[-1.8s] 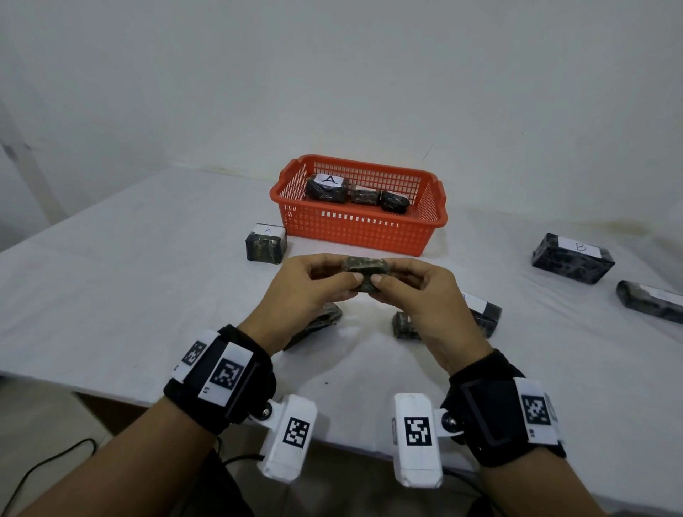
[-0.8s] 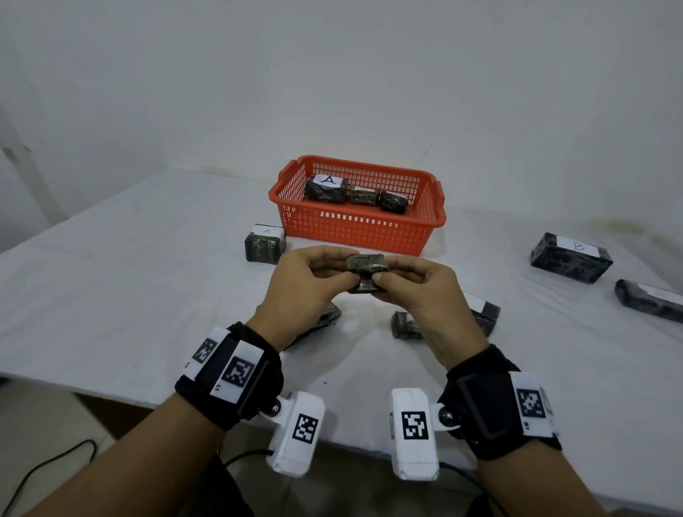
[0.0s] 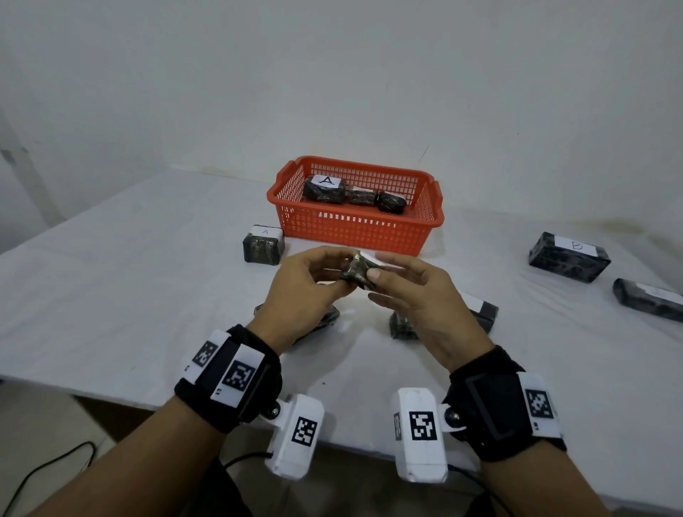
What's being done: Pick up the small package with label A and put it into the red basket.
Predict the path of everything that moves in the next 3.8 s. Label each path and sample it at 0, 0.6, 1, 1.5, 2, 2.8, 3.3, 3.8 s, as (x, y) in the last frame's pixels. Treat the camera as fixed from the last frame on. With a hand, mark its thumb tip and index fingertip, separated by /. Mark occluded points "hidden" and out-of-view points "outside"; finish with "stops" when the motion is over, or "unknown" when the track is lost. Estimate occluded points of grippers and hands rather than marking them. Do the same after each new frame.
small dark package with label A: (361, 271) (372, 277) (371, 277) (371, 280) (376, 293) (371, 288) (367, 279) (357, 194)
left hand: (351, 284)/(357, 254) (359, 276)/(365, 263) (361, 284)/(362, 262) (362, 295)/(362, 265) (363, 298)/(366, 266) (363, 282)/(367, 271) (365, 270)/(365, 264) (364, 167)/(349, 187)
right hand: (374, 275)/(373, 259) (377, 277)/(374, 267) (371, 288)/(375, 268) (381, 277)/(375, 267) (386, 272)/(376, 273) (378, 287)/(378, 277) (368, 284)/(371, 264) (361, 177)/(371, 180)

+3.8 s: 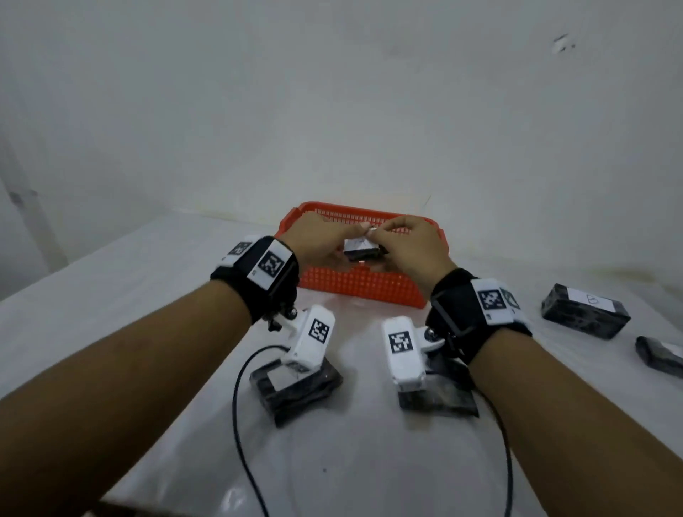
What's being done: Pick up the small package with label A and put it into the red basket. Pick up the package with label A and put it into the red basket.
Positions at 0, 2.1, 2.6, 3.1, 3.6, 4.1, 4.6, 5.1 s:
small dark package with label A: (362, 248) hidden hidden (313, 244) stops
flat black package with label A: (296, 386) (296, 386) (296, 386) (296, 386) (296, 386) (296, 386) (303, 371) (322, 320)
right hand: (367, 233)/(376, 234) (327, 242)/(331, 244) unknown

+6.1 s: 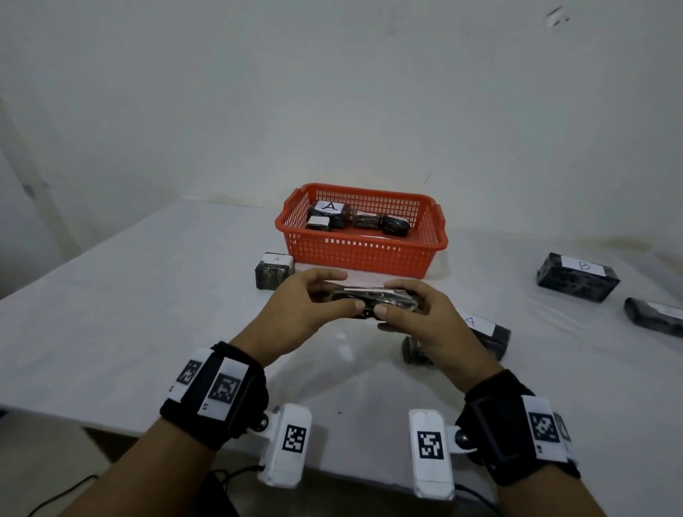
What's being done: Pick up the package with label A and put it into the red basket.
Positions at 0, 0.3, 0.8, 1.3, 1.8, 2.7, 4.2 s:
flat black package with label A: (370, 300) (376, 302) (374, 305) (372, 309) (375, 308) (374, 317) (379, 295)
left hand: (361, 303)/(349, 275) (366, 309)/(359, 288) (359, 311)/(354, 292) (363, 320)/(353, 293) (360, 338)/(351, 285) (358, 312)/(353, 285) (358, 291)/(361, 289)
right hand: (376, 311)/(384, 287) (378, 308)/(388, 288) (384, 317)/(388, 289) (376, 316)/(385, 291) (386, 302)/(386, 291) (386, 320)/(385, 293) (391, 299)/(391, 285)

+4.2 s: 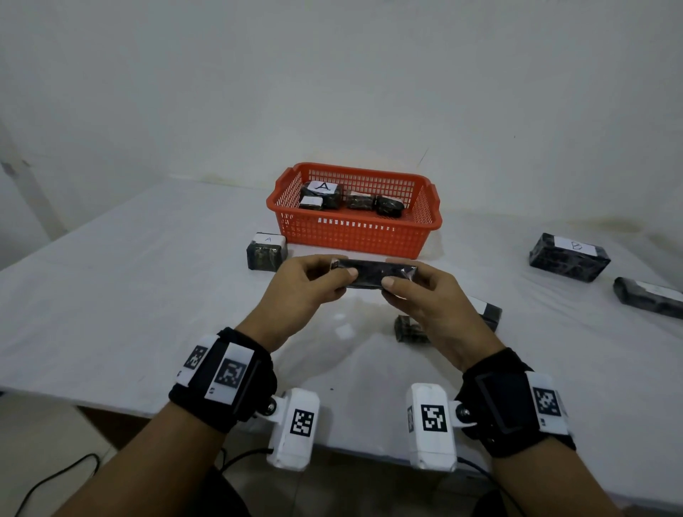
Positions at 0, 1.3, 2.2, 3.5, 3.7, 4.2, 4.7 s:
flat black package with label A: (372, 274) (371, 298) (372, 296) (374, 283) (373, 280) (380, 277) (381, 282)
left hand: (350, 269)/(354, 268) (350, 285)/(354, 265) (352, 285)/(354, 278) (369, 302)/(373, 259) (367, 296)/(364, 256) (371, 299)/(368, 249) (371, 301)/(364, 254)
right hand: (383, 277)/(384, 264) (381, 290)/(379, 277) (386, 283)/(380, 274) (392, 292)/(392, 261) (385, 305)/(389, 261) (387, 300)/(387, 261) (388, 297)/(387, 264)

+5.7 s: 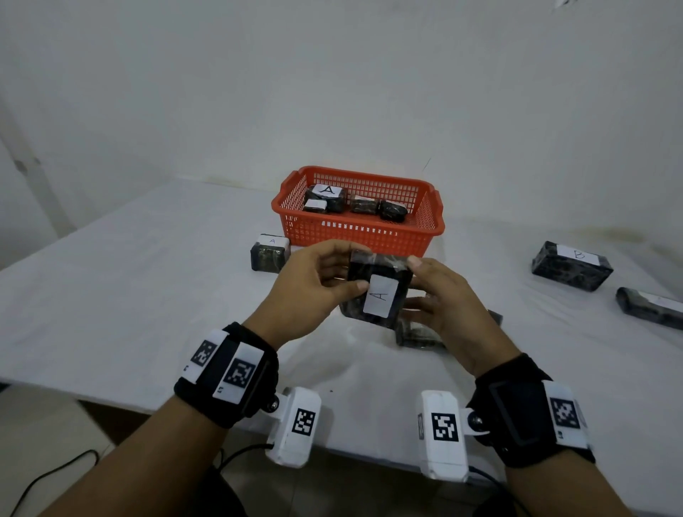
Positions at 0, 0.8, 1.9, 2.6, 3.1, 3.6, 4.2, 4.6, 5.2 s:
flat black package with label A: (377, 289) (382, 280) (369, 262) (366, 172) (360, 189) (361, 195) (348, 212) stops
left hand: (362, 284)/(365, 251) (374, 266)/(376, 267) (380, 218)/(369, 249) (349, 171)/(342, 168) (345, 186)/(341, 193) (345, 190)/(341, 194) (333, 201)/(329, 206) (339, 205)/(327, 207) (345, 167)/(335, 169)
right hand: (407, 259)/(389, 263) (392, 272)/(379, 279) (371, 252)/(373, 241) (378, 170)/(386, 181) (369, 188)/(380, 191) (367, 194)/(379, 200) (364, 203)/(371, 210) (363, 208)/(370, 212) (367, 165)/(375, 172)

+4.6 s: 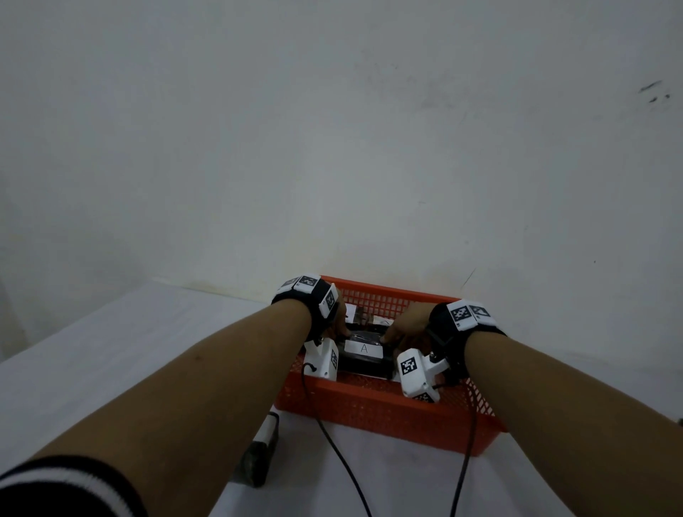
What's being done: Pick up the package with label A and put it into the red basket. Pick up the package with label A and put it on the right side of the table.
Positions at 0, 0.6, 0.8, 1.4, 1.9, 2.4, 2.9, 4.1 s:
boxy dark green package with label A: (259, 450) (259, 450) (259, 450) (259, 450) (259, 450) (249, 444) (289, 444) outside
left hand: (352, 334)/(336, 334) (362, 286)/(348, 290) (366, 257)/(351, 263) (234, 406)/(231, 324) (212, 504)/(217, 433) (227, 474)/(235, 417) (264, 476)/(281, 422) outside
right hand: (386, 341)/(395, 343) (392, 288)/(403, 295) (378, 280)/(388, 260) (221, 484)/(271, 360) outside/(255, 440) (255, 471)/(263, 417) (296, 462)/(307, 417) outside

